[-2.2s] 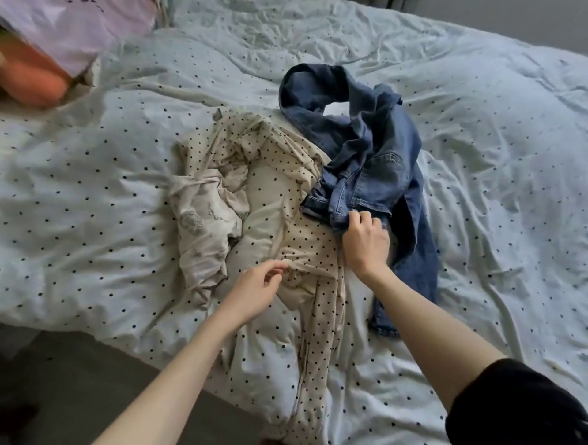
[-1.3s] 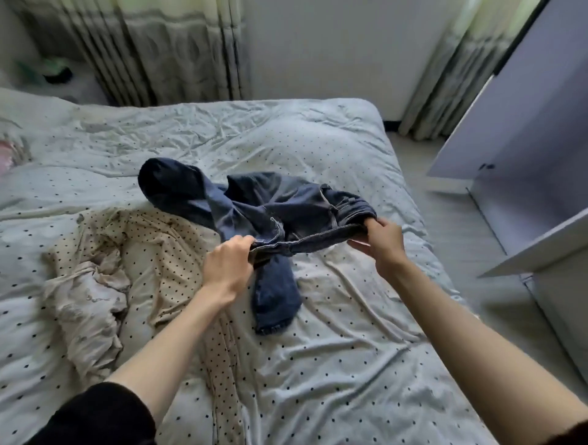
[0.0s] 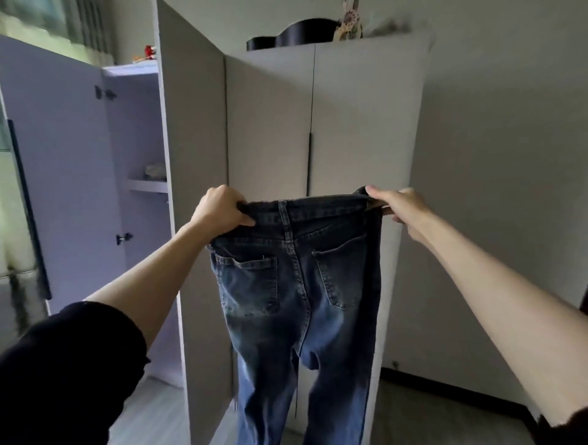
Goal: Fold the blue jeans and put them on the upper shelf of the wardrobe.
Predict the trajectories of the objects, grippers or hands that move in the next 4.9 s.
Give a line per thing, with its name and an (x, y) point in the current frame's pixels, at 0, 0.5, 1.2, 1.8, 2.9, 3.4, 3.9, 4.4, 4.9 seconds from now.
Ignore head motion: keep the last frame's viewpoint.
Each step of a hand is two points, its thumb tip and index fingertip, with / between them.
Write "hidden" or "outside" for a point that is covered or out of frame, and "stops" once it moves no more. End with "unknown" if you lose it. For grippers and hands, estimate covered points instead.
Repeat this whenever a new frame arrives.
blue jeans: (299, 321) (314, 360) (251, 379) hidden hidden hidden hidden hidden outside
left hand: (250, 221)/(245, 214) (240, 278)/(237, 282) (158, 261)/(170, 254) unknown
right hand: (364, 187)/(376, 201) (365, 247)/(367, 240) (307, 248)/(301, 246) unknown

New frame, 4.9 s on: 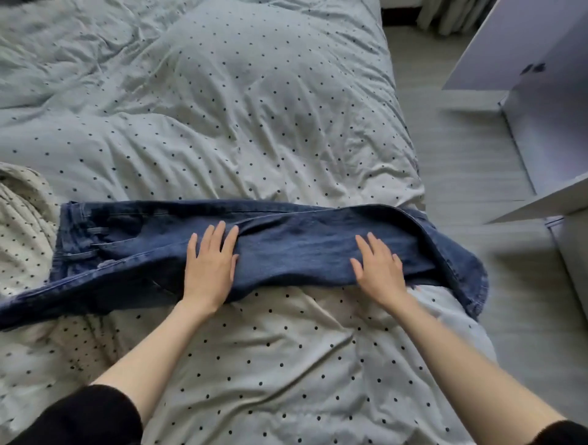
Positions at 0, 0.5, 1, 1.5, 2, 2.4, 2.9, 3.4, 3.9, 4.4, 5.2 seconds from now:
blue jeans: (276, 252) (259, 256) (238, 247) (234, 244) (296, 245) (308, 240) (290, 244) (251, 247) (207, 248) (201, 245) (270, 229)
left hand: (232, 254)/(231, 224) (101, 293)/(89, 263) (109, 222)/(123, 206) (270, 257)/(276, 226) (380, 268)/(372, 248) (394, 265)/(382, 250) (366, 277)/(358, 262) (204, 304)/(208, 269) (56, 256)/(37, 234) (74, 240)/(80, 243) (153, 211)/(158, 199)
right hand: (353, 257)/(360, 233) (250, 239)/(246, 212) (240, 208)/(255, 199) (360, 243)/(372, 219) (490, 228)/(485, 228) (470, 208)/(473, 201) (404, 254)/(414, 236) (266, 269)/(272, 240) (115, 284)/(111, 244) (124, 277)/(114, 240) (220, 219)/(218, 208)

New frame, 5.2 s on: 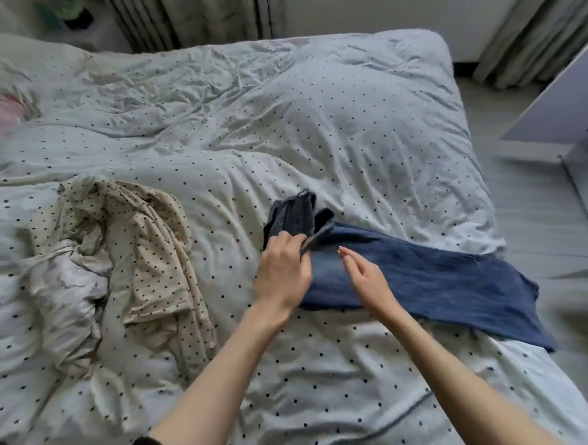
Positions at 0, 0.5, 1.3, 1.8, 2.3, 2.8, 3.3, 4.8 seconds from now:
blue jeans: (400, 273) (412, 275) (408, 271) (366, 277) (344, 304) (350, 299) (310, 290) (350, 289)
left hand: (303, 247)/(302, 236) (305, 281)/(319, 254) (344, 244)/(324, 226) (261, 234)/(240, 219) (244, 305)/(241, 277) (249, 333)/(224, 299) (194, 301)/(184, 278) (286, 290)/(271, 269)
right hand: (342, 257)/(336, 246) (346, 287)/(340, 271) (363, 266)/(364, 245) (292, 259)/(294, 222) (272, 303)/(262, 316) (277, 288)/(266, 282) (239, 300)/(227, 278) (315, 305)/(329, 275)

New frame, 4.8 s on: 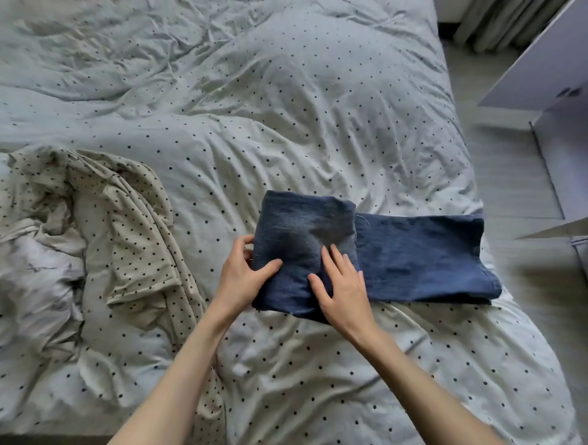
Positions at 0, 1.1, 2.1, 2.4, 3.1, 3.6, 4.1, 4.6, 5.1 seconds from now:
blue jeans: (345, 255) (396, 259) (456, 249) (463, 262) (461, 267) (461, 266) (456, 270) (466, 268) (459, 267)
left hand: (279, 260)/(264, 239) (357, 270)/(367, 254) (476, 261)/(445, 232) (457, 309)/(463, 273) (412, 271)/(459, 264) (418, 264)/(464, 255) (418, 280)/(462, 261) (445, 260)/(444, 263) (429, 259)/(455, 258)
right hand: (310, 273)/(322, 243) (405, 274)/(406, 248) (501, 246)/(470, 247) (493, 265)/(493, 263) (455, 293)/(480, 259) (436, 284)/(477, 254) (441, 287)/(467, 259) (425, 289)/(474, 269) (432, 282)/(458, 265)

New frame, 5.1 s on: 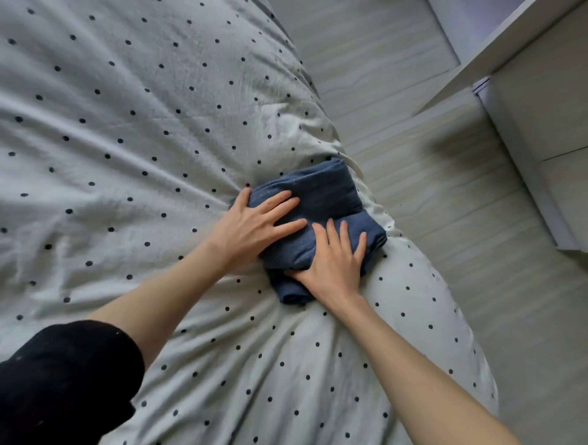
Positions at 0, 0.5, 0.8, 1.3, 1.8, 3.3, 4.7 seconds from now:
blue jeans: (312, 225) (349, 262) outside hidden hidden hidden hidden
left hand: (267, 234)/(301, 215) (303, 286)/(328, 260) outside unknown
right hand: (284, 264)/(315, 219) (359, 298)/(357, 256) outside unknown

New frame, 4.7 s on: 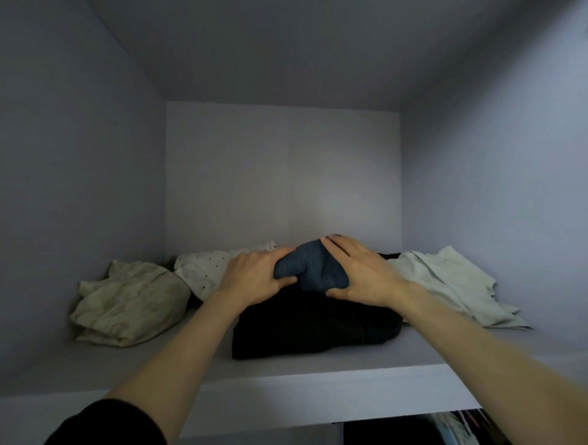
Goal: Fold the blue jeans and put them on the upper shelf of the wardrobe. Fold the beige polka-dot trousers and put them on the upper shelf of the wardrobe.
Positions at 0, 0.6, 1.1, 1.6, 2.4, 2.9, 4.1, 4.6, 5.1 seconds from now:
blue jeans: (314, 264) (307, 271) (299, 272) (299, 272) hidden hidden hidden hidden hidden
left hand: (296, 273)/(296, 243) (293, 269)/(296, 250) (316, 306)/(315, 269) outside unknown
right hand: (326, 289)/(323, 232) (320, 265)/(311, 248) (346, 302)/(342, 264) outside unknown

